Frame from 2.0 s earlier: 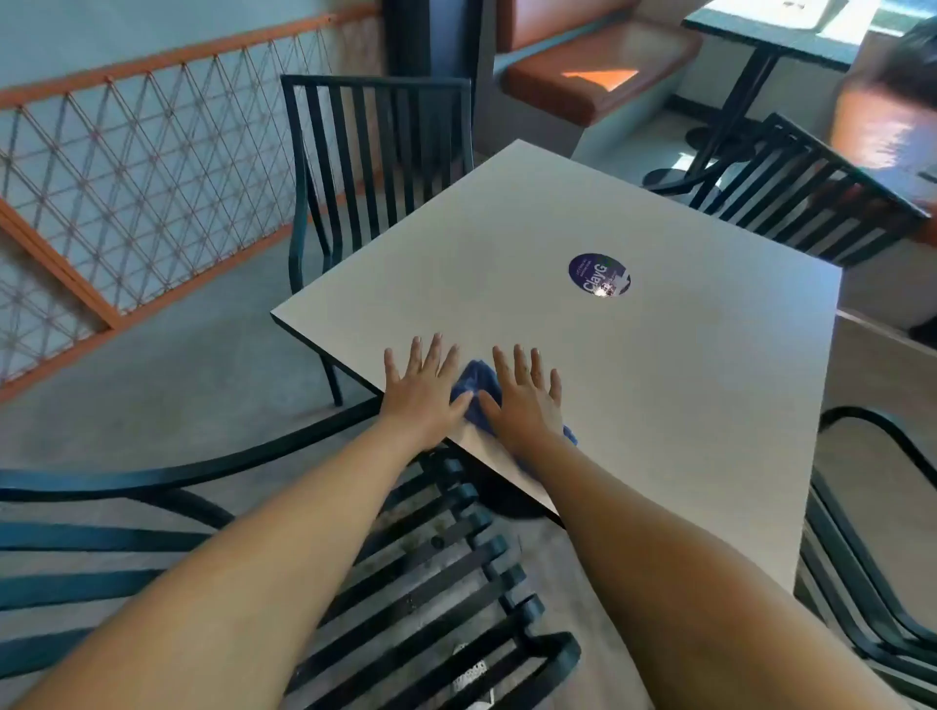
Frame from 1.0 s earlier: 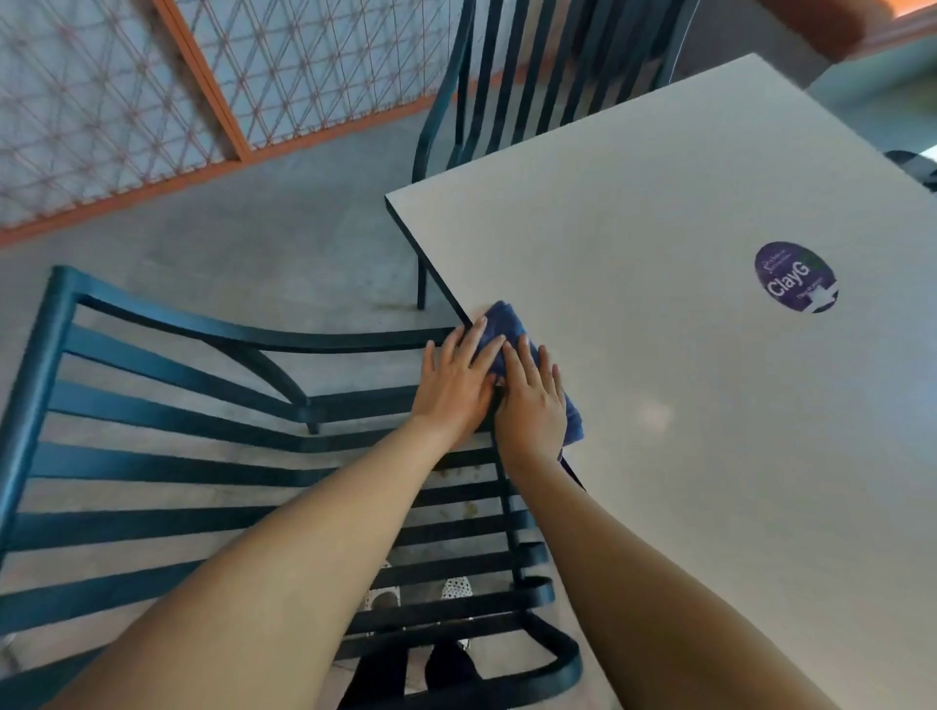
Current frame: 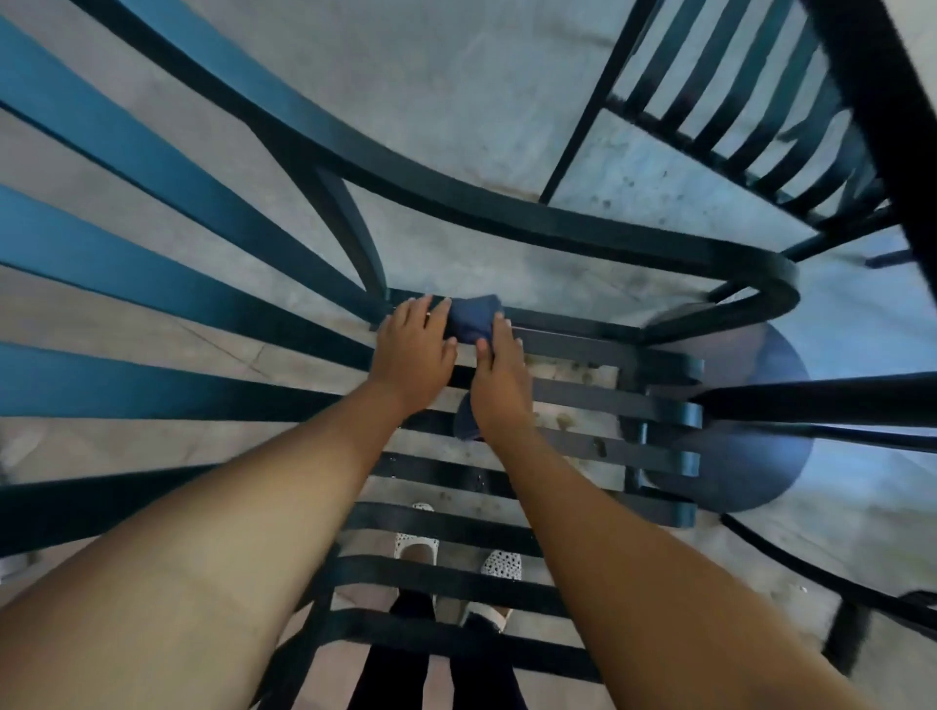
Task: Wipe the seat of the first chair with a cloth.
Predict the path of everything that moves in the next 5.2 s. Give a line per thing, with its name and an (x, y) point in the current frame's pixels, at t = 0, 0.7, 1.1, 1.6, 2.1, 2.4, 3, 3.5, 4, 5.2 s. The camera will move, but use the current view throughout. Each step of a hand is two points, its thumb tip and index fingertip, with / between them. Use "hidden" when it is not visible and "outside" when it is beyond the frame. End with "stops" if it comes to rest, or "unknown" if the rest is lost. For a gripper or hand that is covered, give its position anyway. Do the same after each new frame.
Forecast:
blue cleaning cloth: (473, 348) (454, 370) (468, 368) (494, 376) (560, 381) (507, 371) (629, 376) (613, 375) (500, 359) (562, 377)
left hand: (449, 334)/(441, 295) (441, 332)/(426, 290) (466, 335)/(433, 322) (473, 336)/(455, 313) (480, 336)/(458, 318) (491, 338)/(456, 319) (493, 339)/(466, 318) (489, 339)/(472, 288) (482, 333)/(460, 315) (472, 390)/(457, 362)
right hand: (482, 337)/(498, 312) (441, 337)/(437, 299) (461, 334)/(458, 294) (479, 337)/(478, 306) (552, 346)/(553, 316) (504, 341)/(505, 310) (642, 350)/(675, 328) (619, 348)/(636, 324) (489, 340)/(497, 305) (562, 383)/(572, 356)

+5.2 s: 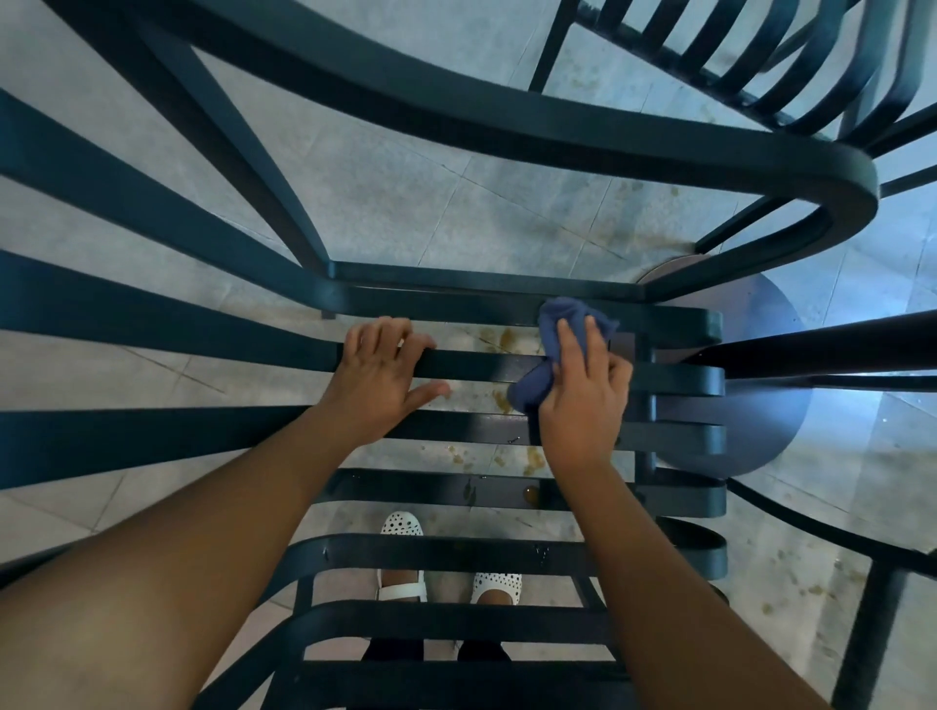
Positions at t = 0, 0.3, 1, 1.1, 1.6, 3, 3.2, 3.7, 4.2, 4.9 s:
blue cleaning cloth: (561, 351) (491, 362) (504, 358) (465, 358) (631, 377) (485, 425) (440, 432) (447, 434) (495, 438) (641, 453)
left hand: (450, 379)/(428, 345) (444, 380)/(412, 356) (443, 375)/(431, 339) (444, 376)/(419, 344) (443, 376)/(422, 342) (422, 443)/(413, 402) (421, 438)/(391, 418) (427, 440)/(397, 415) (448, 435)/(436, 401) (453, 434)/(435, 409)
right hand: (562, 360)/(571, 324) (472, 389)/(481, 331) (485, 371)/(489, 323) (448, 371)/(447, 321) (634, 375)/(642, 340) (457, 445)/(469, 388) (433, 454)/(417, 391) (444, 454)/(430, 384) (481, 439)/(479, 386) (658, 427)/(679, 403)

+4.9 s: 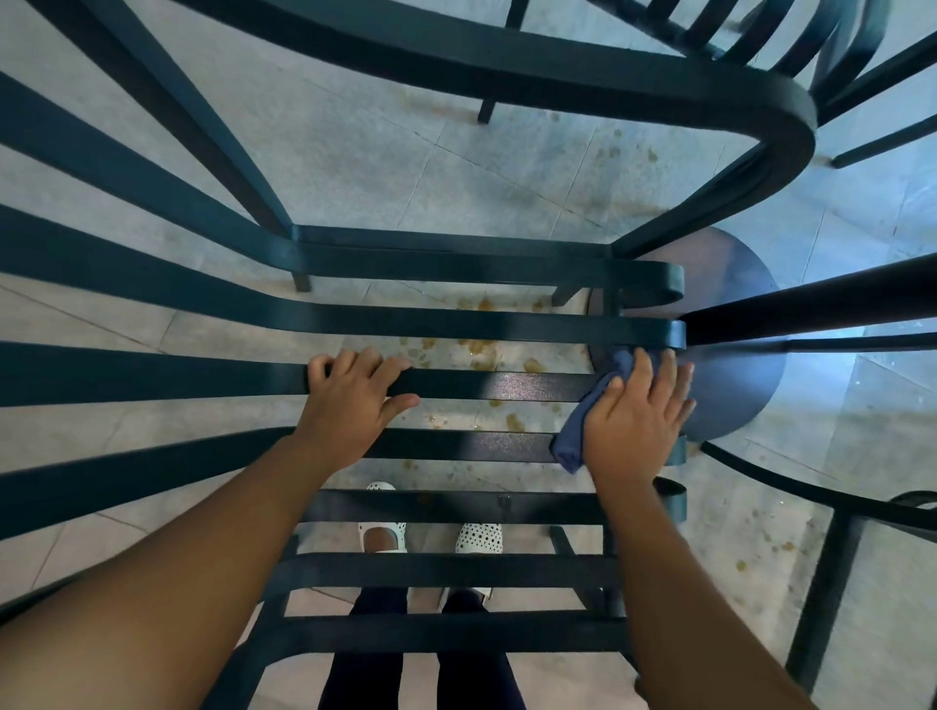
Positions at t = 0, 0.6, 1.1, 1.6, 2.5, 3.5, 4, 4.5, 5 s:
blue cleaning cloth: (603, 407) (524, 402) (520, 415) (393, 423) (460, 432) (576, 443) (603, 472) (446, 502) (376, 463)
left hand: (416, 391)/(400, 369) (418, 393)/(403, 364) (404, 464)/(394, 397) (375, 461)/(352, 433) (430, 452)/(410, 416) (433, 455)/(409, 413) (422, 482)/(405, 410) (383, 535)/(356, 464) (361, 522)/(323, 449)
right hand: (618, 380)/(641, 357) (529, 408)/(534, 355) (521, 438)/(525, 387) (383, 451)/(386, 395) (425, 463)/(435, 398) (552, 433)/(562, 422) (634, 431)/(627, 431) (410, 533)/(441, 455) (336, 514)/(332, 449)

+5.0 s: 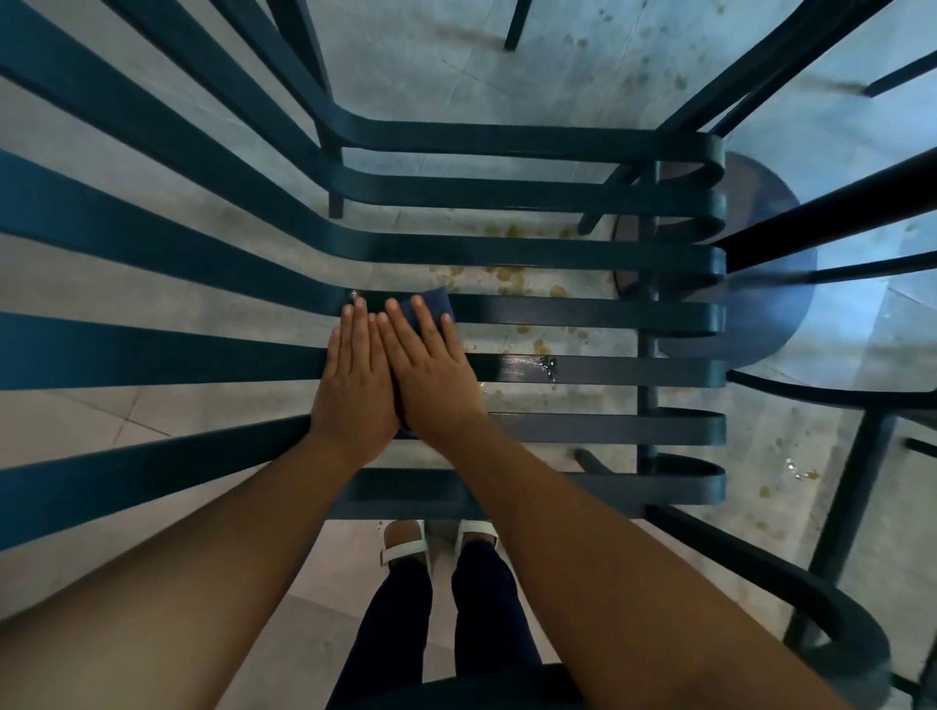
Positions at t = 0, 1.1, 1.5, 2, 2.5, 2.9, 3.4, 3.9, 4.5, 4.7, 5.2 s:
blue cleaning cloth: (425, 329) (575, 372) (543, 369) (642, 376) (655, 375) (497, 415) (473, 403) (534, 421) (597, 433) (638, 437) (674, 425)
left hand: (412, 384)/(376, 312) (475, 378)/(453, 353) (481, 387)/(445, 361) (490, 380)/(447, 359) (461, 431)/(446, 378) (446, 443)/(425, 405) (443, 437)/(414, 416) (451, 429)/(422, 416) (450, 429)/(414, 422) (449, 431)/(411, 425) (448, 446)/(427, 398)
right hand: (387, 378)/(384, 313) (550, 392)/(562, 344) (515, 380)/(532, 346) (649, 353)/(658, 360) (675, 354)/(682, 350) (484, 440)/(494, 382) (481, 450)/(474, 389) (524, 452)/(530, 397) (593, 450)/(594, 401) (628, 443)/(640, 405) (650, 445)/(687, 388)

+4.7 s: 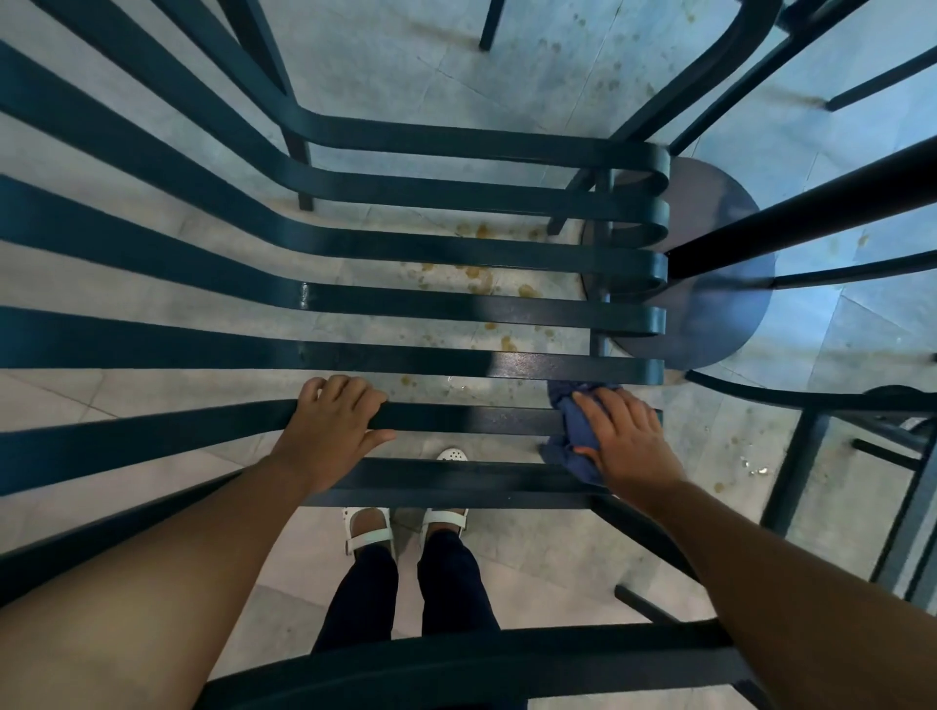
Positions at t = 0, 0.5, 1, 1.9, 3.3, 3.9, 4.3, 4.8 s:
blue cleaning cloth: (580, 430) (613, 419) (407, 434) (484, 441) (609, 434) (564, 431) (544, 445) (635, 516)
left hand: (398, 421)/(366, 415) (398, 435)/(381, 389) (356, 489)/(356, 381) (355, 480)/(338, 377) (454, 486)/(441, 384) (491, 420)/(469, 397) (542, 417)/(529, 431) (642, 500)/(647, 498)
right hand: (569, 436)/(585, 400) (591, 438)/(626, 384) (408, 497)/(396, 412) (524, 525)/(495, 433) (582, 459)/(646, 399) (544, 438)/(589, 412) (538, 471)/(581, 423) (682, 496)/(675, 474)

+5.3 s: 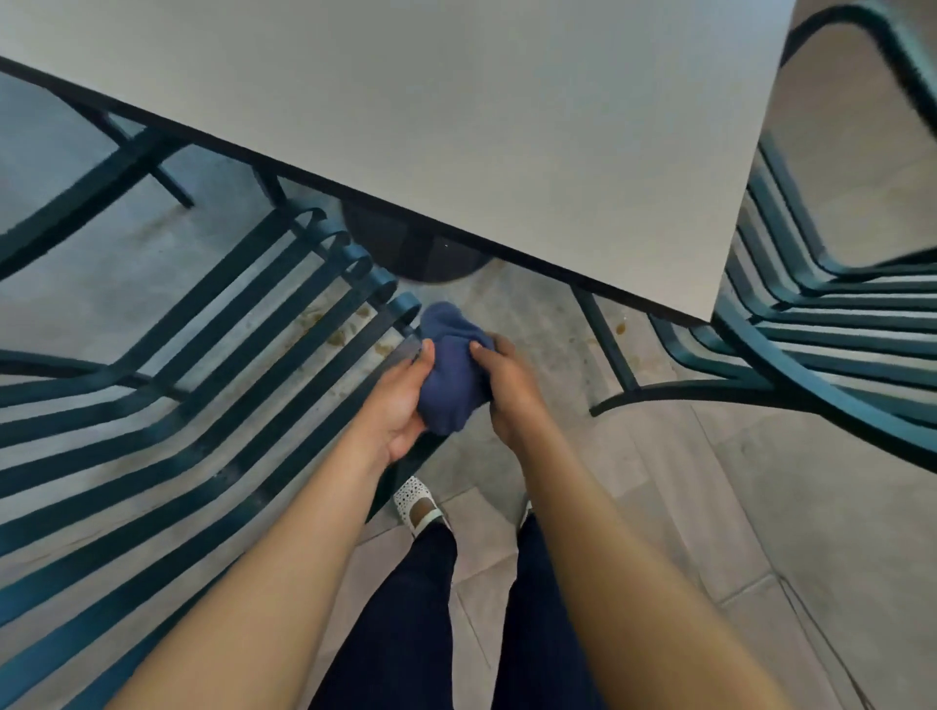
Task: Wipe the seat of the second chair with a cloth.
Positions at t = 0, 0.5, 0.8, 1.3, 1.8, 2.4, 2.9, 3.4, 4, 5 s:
blue cleaning cloth: (452, 369) (662, 378) (801, 387) outside outside outside outside outside (820, 211) (677, 293)
left hand: (443, 346)/(463, 353) (653, 404)/(600, 355) (773, 440)/(715, 369) (923, 414)/(864, 353) outside outside outside outside/(899, 241) (825, 246)/(792, 272) (685, 306)/(661, 339)
right hand: (469, 341)/(466, 331) (647, 389)/(664, 348) (791, 402)/(806, 349) outside outside outside outside outside (830, 223)/(784, 210) (688, 318)/(655, 326)

